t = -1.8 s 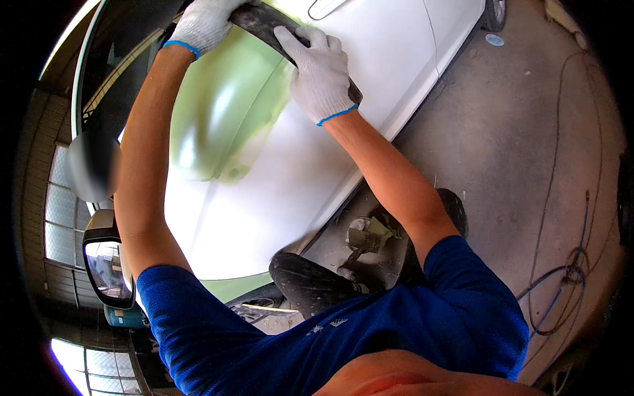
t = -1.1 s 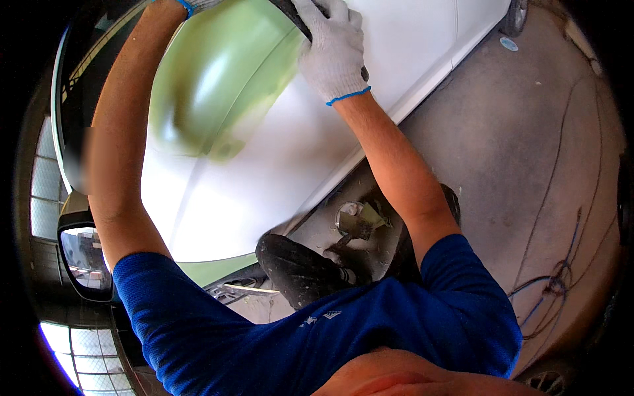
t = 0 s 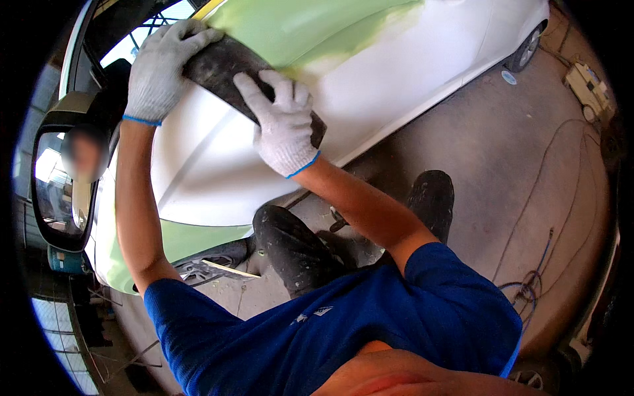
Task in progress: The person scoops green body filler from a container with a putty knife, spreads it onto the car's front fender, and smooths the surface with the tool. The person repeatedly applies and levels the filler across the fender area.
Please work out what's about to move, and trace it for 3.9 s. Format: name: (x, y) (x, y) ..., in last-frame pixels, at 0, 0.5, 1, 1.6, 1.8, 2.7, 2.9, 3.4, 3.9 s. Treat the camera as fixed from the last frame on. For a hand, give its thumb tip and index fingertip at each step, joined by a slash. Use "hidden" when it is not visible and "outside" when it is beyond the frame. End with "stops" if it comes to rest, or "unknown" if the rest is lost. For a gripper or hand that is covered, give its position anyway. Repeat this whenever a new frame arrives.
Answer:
long black flexible scraper blade: (254, 86) (299, 43) outside (425, 8) (401, 13) (279, 62) (262, 83) (249, 147) (299, 186)
left hand: (196, 56)/(214, 28) outside outside outside outside (217, 26)/outside (198, 58)/(220, 29) (171, 142)/(189, 115) (240, 191)/(254, 175)
right hand: (262, 115)/(242, 80) (309, 82)/(297, 37) (405, 17)/outside (406, 15)/outside (389, 21)/outside (286, 91)/(271, 56) (267, 114)/(248, 85) (275, 167)/(249, 143) (341, 201)/(327, 178)

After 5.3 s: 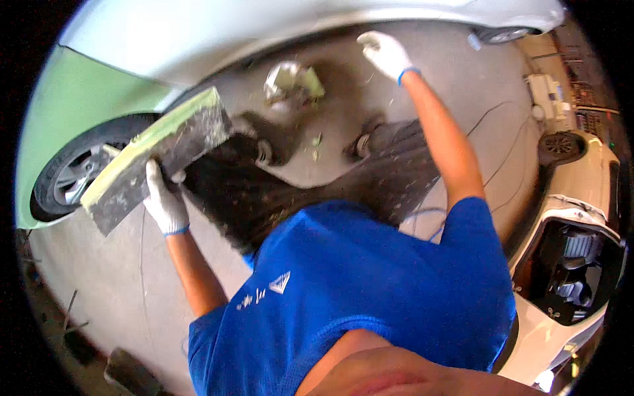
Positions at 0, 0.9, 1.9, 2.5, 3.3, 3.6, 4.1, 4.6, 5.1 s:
long black flexible scraper blade: (157, 158) (174, 160) (169, 156) (170, 84) (188, 90) (213, 77) (230, 84) (285, 125) (233, 106)
small rectangular filler spreader: (310, 83) (310, 83) (285, 66) (323, 29) (305, 36) (297, 41) (306, 85) (406, 53) (415, 69)
left hand: (154, 163)/(155, 153) (179, 153)/(177, 156) (177, 150)/(177, 154) (202, 82)/(200, 78) (252, 84)/(247, 76) (274, 106)/(269, 87) (259, 111)/(254, 98) (295, 132)/(290, 140) (240, 91)/(236, 90)
right hand: (364, 48)/(357, 40) (288, 106)/(292, 84) (294, 73)/(295, 64) (336, 29)/(332, 19) (320, 28)/(317, 18) (314, 29)/(307, 16) (307, 65)/(287, 58) (416, 32)/(407, 25) (422, 49)/(416, 44)

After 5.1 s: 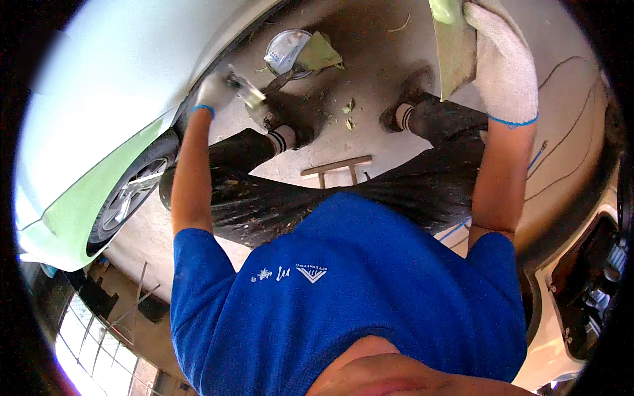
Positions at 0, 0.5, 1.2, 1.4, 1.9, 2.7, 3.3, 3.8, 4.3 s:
long black flexible scraper blade: (246, 89) (272, 64) (274, 59) (270, 58) (249, 71) stops
small rectangular filler spreader: (454, 45) (428, 35) (405, 22) (404, 20) (399, 2) hidden (507, 355) hidden (394, 82)
triangular putty knife with handle: (310, 58) (310, 58) (310, 58) (310, 58) (322, 63) (192, 42) (235, 61) (191, 57) (188, 48)
left hand: (240, 83)/(237, 81) (259, 66)/(257, 60) (259, 59)/(253, 51) (259, 74)/(250, 73) (294, 89)/(294, 87) (262, 207)/(257, 163) (276, 192)/(277, 172) (257, 191)/(259, 171) (255, 196)/(257, 168)
right hand: (463, 15)/outside (444, 9)/outside (429, 2)/outside outside outside unknown

